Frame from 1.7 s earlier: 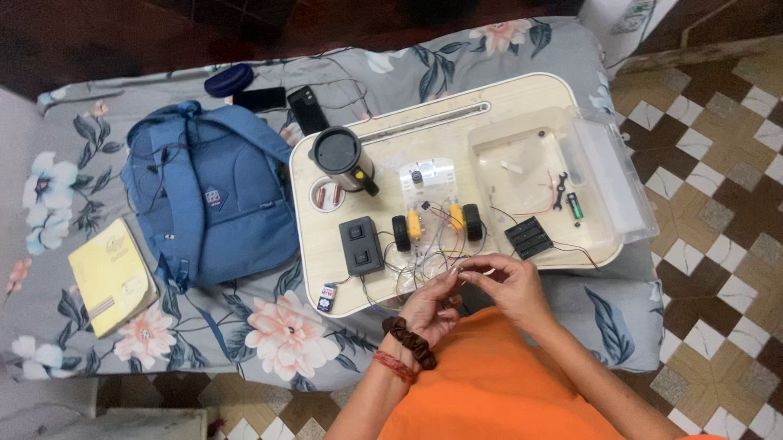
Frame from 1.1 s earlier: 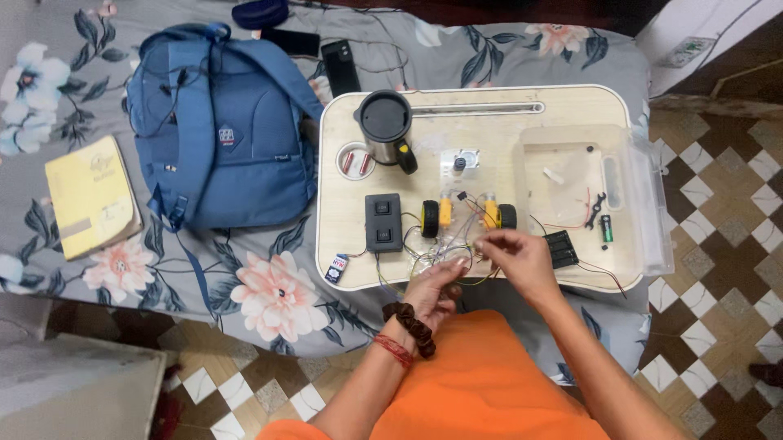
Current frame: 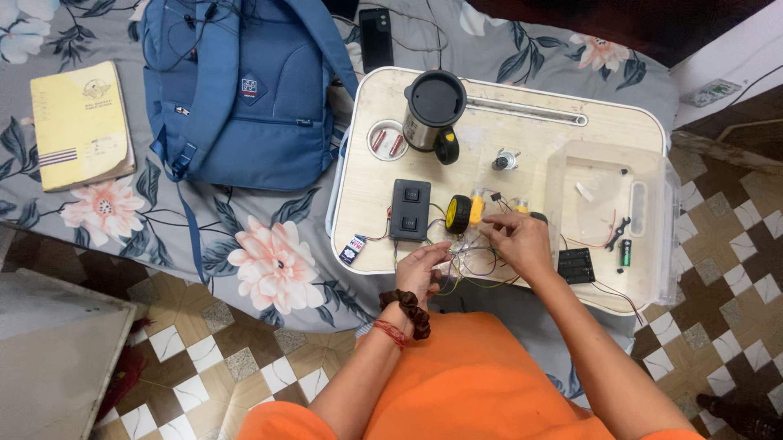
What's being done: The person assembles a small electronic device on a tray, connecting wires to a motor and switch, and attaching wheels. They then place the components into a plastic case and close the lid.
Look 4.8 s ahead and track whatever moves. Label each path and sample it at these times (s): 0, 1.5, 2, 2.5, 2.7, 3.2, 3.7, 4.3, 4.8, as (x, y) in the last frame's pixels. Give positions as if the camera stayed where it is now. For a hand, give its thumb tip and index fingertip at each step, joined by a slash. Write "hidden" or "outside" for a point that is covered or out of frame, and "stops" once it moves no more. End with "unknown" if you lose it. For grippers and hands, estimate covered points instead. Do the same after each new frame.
left hand: (443, 253)/(448, 245) (446, 305)/(441, 300) (463, 313)/(458, 310) (458, 294)/(454, 289) (450, 293)/(445, 287) (453, 286)/(448, 281) (455, 270)/(449, 266) (499, 214)/(495, 205) (495, 196)/(499, 200)
right hand: (484, 229)/(487, 218) (521, 275)/(519, 265) (524, 267)/(521, 262) (511, 257)/(510, 252) (509, 248)/(508, 239) (508, 249)/(510, 242) (520, 258)/(517, 250) (528, 254)/(529, 245) (539, 253)/(541, 245)

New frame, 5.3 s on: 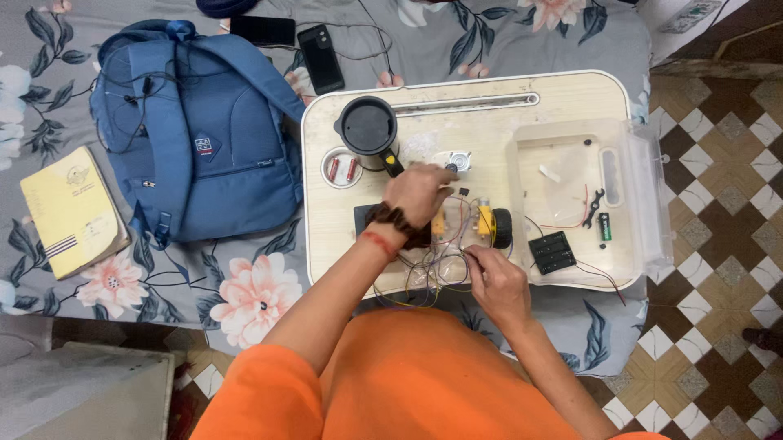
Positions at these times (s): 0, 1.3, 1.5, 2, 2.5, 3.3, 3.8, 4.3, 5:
small black switch with wire lead: (464, 192) (464, 192) (464, 192) (464, 192) (464, 192) (458, 185) (475, 179) stops
bundle of thin multicoloured wires: (438, 271) (446, 270) (447, 271) (449, 275) stops
short red wire: hidden (461, 228) (461, 228) (461, 228) (461, 228) (447, 201) (451, 203) (465, 191) (462, 192)
left hand: (449, 189)/(453, 180) (423, 257)/(425, 252) (425, 259)/(428, 253) (429, 251)/(433, 247) (427, 253)/(432, 248) (427, 229)/(429, 225) (417, 210)/(421, 206) (448, 197)/(451, 195) (450, 192)/(452, 193)
right hand: (469, 258)/(471, 249) (473, 261)/(473, 255) (474, 262)/(474, 255) (480, 259)/(480, 249) (517, 207)/(504, 194) (471, 201)/(456, 183) (477, 187)/(475, 175) stops

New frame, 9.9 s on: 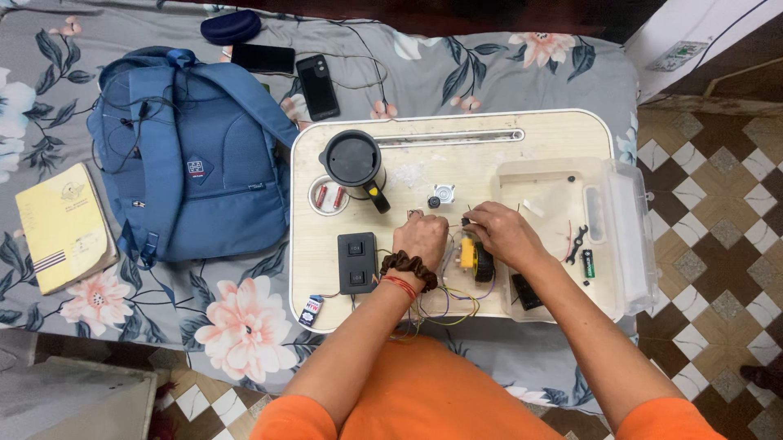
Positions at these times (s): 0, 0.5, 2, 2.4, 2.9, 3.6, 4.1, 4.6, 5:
small black switch with wire lead: (465, 221) (464, 221) (486, 236) (492, 259) (498, 269) (501, 269) (508, 269) (517, 260) (521, 265)
short red wire: (453, 226) (452, 226) (461, 233) (466, 249) (480, 267) (485, 270) (488, 269) (492, 275) (502, 269)
left hand: (437, 229)/(440, 232) (438, 228)/(439, 230) (459, 240)/(457, 232) (462, 260)/(461, 249) (471, 279)/(475, 264) (478, 279)/(482, 266) (480, 282)/(480, 268) (487, 284)/(485, 271) (494, 277)/(492, 266)
right hand: (469, 227)/(467, 217) (468, 229)/(465, 216) (489, 243)/(493, 224) (492, 264)/(505, 256) (501, 275)/(507, 274) (504, 276)/(505, 278) (512, 272)/(519, 271) (516, 268)/(529, 250) (519, 272)/(536, 254)

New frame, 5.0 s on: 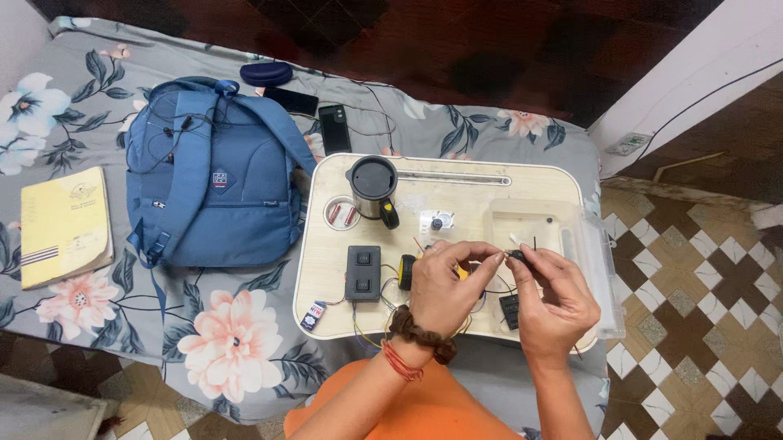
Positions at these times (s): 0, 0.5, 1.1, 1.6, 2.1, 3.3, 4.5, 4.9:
small black switch with wire lead: (516, 255) (515, 254) (515, 253) (516, 256) (515, 257) (512, 258) (503, 258) (501, 260)
right hand: (514, 262)/(528, 245) (517, 260)/(527, 249) (516, 258)/(526, 248) (516, 261)/(528, 248) (517, 262)/(527, 248) (518, 261)/(521, 247) (514, 258)/(507, 251) (516, 261)/(506, 255)

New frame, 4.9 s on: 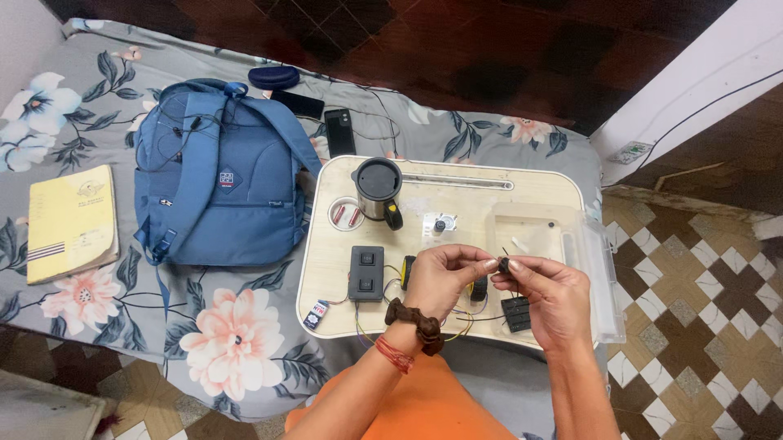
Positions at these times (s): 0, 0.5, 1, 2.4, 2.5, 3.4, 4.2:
small black switch with wire lead: (503, 264) (503, 267) (503, 270) (507, 276) (505, 276) (503, 287) (507, 284)
short red wire: (494, 260) (493, 263) (494, 265) (499, 269) (499, 269) (500, 279) (494, 279)
left hand: (490, 265)/(489, 260) (490, 266)/(486, 261) (488, 267)/(485, 262) (494, 270)/(491, 265) (493, 271)/(492, 266) (491, 284)/(495, 274) (488, 286)/(485, 278)
right hand: (517, 265)/(507, 259) (513, 266)/(510, 260) (514, 274)/(512, 259) (525, 276)/(510, 271) (522, 278)/(510, 271) (517, 286)/(510, 275) (515, 292)/(520, 279)

